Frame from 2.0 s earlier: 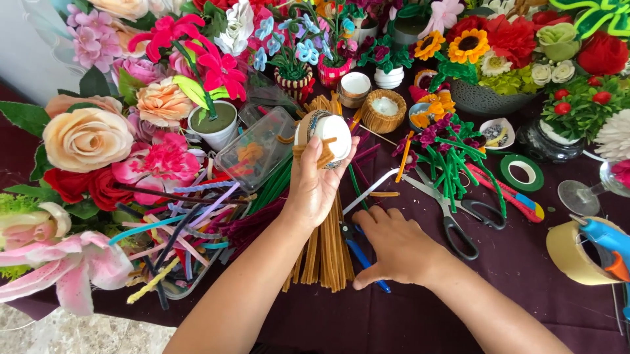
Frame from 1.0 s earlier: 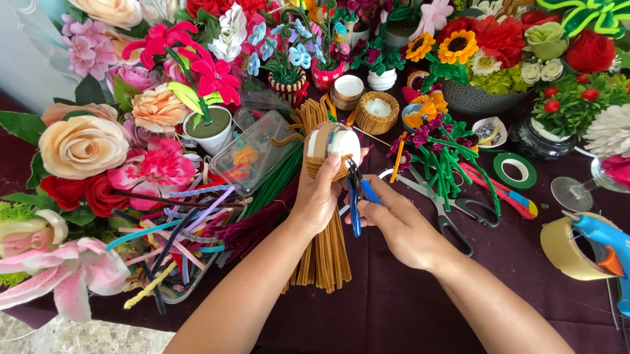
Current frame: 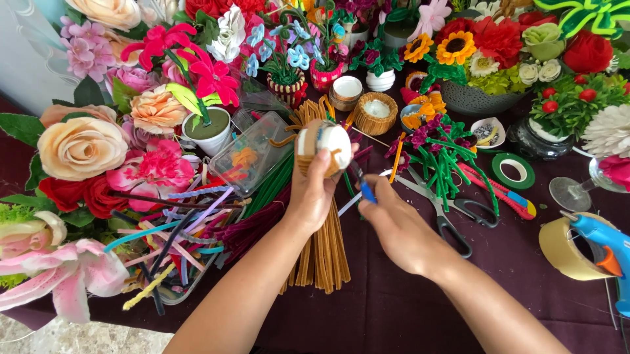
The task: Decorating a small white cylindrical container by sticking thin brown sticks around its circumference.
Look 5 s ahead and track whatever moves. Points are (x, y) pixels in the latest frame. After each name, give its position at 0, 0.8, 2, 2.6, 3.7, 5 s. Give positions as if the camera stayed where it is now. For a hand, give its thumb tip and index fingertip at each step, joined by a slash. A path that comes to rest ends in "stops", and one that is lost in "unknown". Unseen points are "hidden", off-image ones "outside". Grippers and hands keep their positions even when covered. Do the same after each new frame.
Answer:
small white cylindrical container: (324, 148) (355, 166) (349, 163) (352, 162) (361, 173) (363, 174)
blue-handled wire cutters: (364, 187) (364, 244) stops
left hand: (328, 153)/(318, 123) (360, 172)/(362, 149) (372, 185)/(341, 138) (374, 185)/(347, 139) (332, 153)/(372, 151) (362, 172)/(367, 147)
right hand: (364, 202)/(359, 187) (372, 174)/(374, 174) (370, 178)/(372, 173) (374, 177)/(372, 173) (393, 172)/(395, 150) (369, 196)/(369, 162)

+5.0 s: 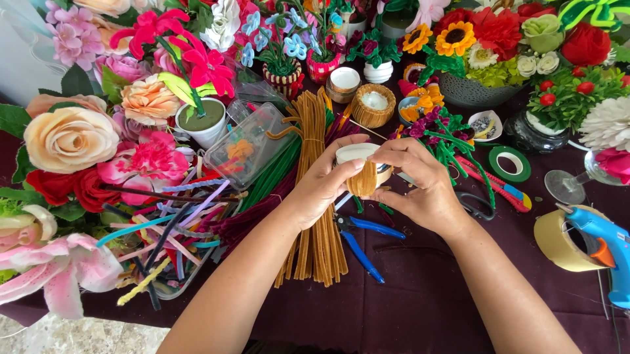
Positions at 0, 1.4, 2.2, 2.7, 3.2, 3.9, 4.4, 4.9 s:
small white cylindrical container: (362, 167) (339, 152) (340, 144) (344, 151) (348, 158) (355, 162) (356, 162) (346, 156)
long brown pipe cleaner: hidden hidden (492, 216) (373, 168) (486, 189) (479, 190) (471, 185) (468, 203)
left hand: (362, 165)/(366, 140) (339, 141)/(337, 128) (338, 148)/(335, 121) (349, 161)/(349, 131) (368, 176)/(350, 128) (370, 177)/(361, 133) (369, 177)/(359, 133) (371, 174)/(347, 122)
right hand: (368, 190)/(369, 155) (329, 227)/(323, 232) (523, 163)/(519, 162) (383, 174)/(376, 156) (390, 169)/(388, 164) (389, 171)/(381, 173) (389, 170)/(380, 171) (391, 165)/(377, 163)

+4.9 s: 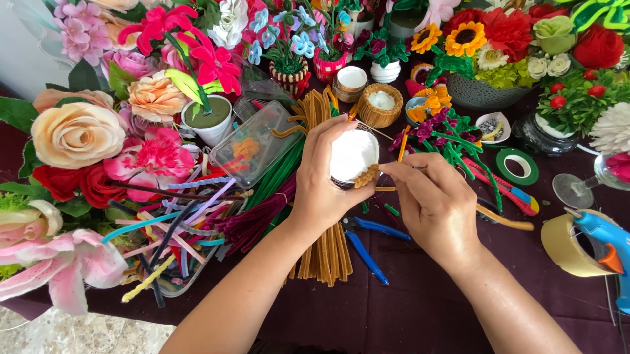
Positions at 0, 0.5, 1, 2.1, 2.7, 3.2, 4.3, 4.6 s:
small white cylindrical container: (352, 157) (362, 165) (364, 168) (353, 152) (358, 149) (361, 154) (315, 134) (318, 140)
blue-handled wire cutters: (366, 238) (366, 238) (366, 238) (366, 238) (366, 238) (366, 238) (368, 222) (366, 188)
long brown pipe cleaner: (476, 207) (481, 199) (481, 194) (475, 246) (474, 230) (472, 219) (408, 140) (391, 129)
left hand: (378, 176)/(354, 123) (379, 190)/(369, 132) (380, 191)/(374, 135) (354, 155)/(352, 128) (352, 145)/(357, 125) (359, 153)/(359, 131) (311, 124)/(310, 117) (314, 128)/(314, 124)
right hand: (399, 168)/(384, 165) (405, 166)/(388, 169) (408, 168)/(392, 173) (382, 172)/(378, 166) (384, 169)/(380, 163) (380, 170)/(376, 166) (368, 247)/(373, 212) (367, 203)/(351, 187)

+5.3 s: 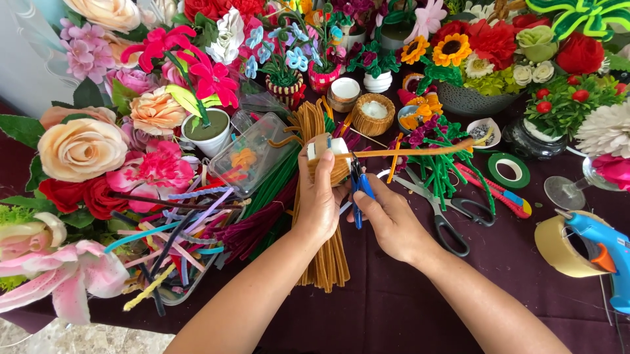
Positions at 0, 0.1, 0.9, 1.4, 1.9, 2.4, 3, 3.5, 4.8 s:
small white cylindrical container: (329, 158) (329, 158) (293, 144) (334, 154) (354, 167) (353, 166) (356, 167) (355, 168) (339, 155)
blue-handled wire cutters: (359, 189) (359, 188) (348, 221) (351, 244) stops
long brown pipe cleaner: (396, 152) (396, 152) (383, 199) (383, 199) hidden hidden hidden hidden (382, 159)
left hand: (328, 156)/(318, 143) (329, 157)/(319, 144) (288, 136)/(281, 125) (341, 156)/(330, 128) (357, 175)/(347, 139) (354, 174)/(345, 137) (371, 186)/(349, 143) (374, 183)/(346, 142) (370, 174)/(334, 121)
right hand: (361, 194)/(349, 193) (360, 193)/(349, 196) (339, 236)/(352, 214) (373, 179)/(367, 168) (378, 179)/(372, 177) (374, 181)/(370, 179) (379, 179)/(373, 178) (375, 181)/(374, 178) (400, 161)/(389, 162)

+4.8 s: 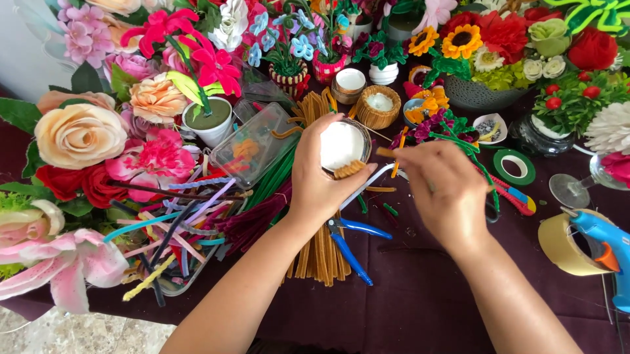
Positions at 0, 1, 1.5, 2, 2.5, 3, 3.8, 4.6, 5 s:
small white cylindrical container: (344, 148) (358, 159) (354, 156) (351, 152) (358, 151) (360, 156) (314, 135) (332, 150) (334, 152)
blue-handled wire cutters: (351, 239) (351, 239) (351, 239) (351, 239) (351, 239) (351, 239) (351, 228) (365, 184) (366, 183)
long brown pipe cleaner: (392, 153) (454, 187) (456, 181) (378, 162) (383, 164) (378, 166) (374, 135) (391, 148) (395, 150)
left hand: (375, 168)/(339, 113) (365, 180)/(370, 130) (370, 176)/(356, 126) (373, 178)/(346, 126) (362, 159)/(356, 132) (365, 160)/(364, 132) (313, 127)/(314, 113) (337, 147)/(325, 136) (341, 149)/(331, 139)
right hand: (406, 156)/(394, 157) (393, 174)/(383, 177) (389, 171)/(376, 168) (388, 165)/(377, 162) (382, 167)/(377, 165) (380, 170)/(374, 168) (354, 252)/(357, 215) (365, 188)/(355, 199) (365, 185)/(357, 201)

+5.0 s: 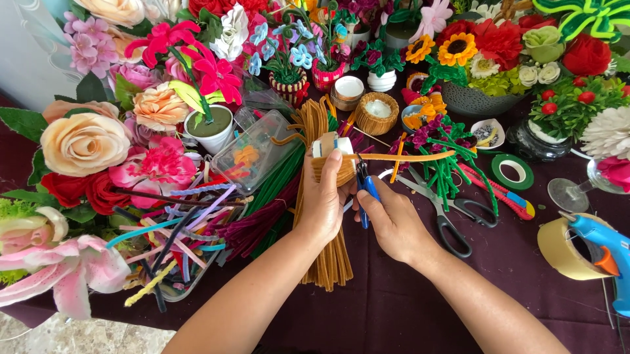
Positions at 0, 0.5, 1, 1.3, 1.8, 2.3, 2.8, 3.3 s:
small white cylindrical container: (333, 158) (334, 159) (336, 159) (298, 142) (343, 157) (358, 164) (355, 162) (361, 165)
blue-handled wire cutters: (364, 189) (367, 189) (370, 188) (352, 212) (356, 242) stops
long brown pipe cleaner: (388, 157) (386, 153) (421, 168) (372, 194) (372, 194) (372, 194) (372, 194) hidden
left hand: (339, 156)/(330, 146) (342, 154)/(332, 145) (344, 155)/(333, 146) (297, 135)/(295, 129) (353, 157)/(346, 136) (368, 173)/(357, 139) (373, 179)/(348, 136) (373, 181)/(361, 140)
right hand: (363, 190)/(355, 206) (365, 188)/(358, 209) (364, 191)/(359, 211) (346, 225)/(361, 209) (387, 172)/(379, 163) (379, 176)/(376, 172) (375, 178)/(376, 173) (379, 182)/(370, 174)

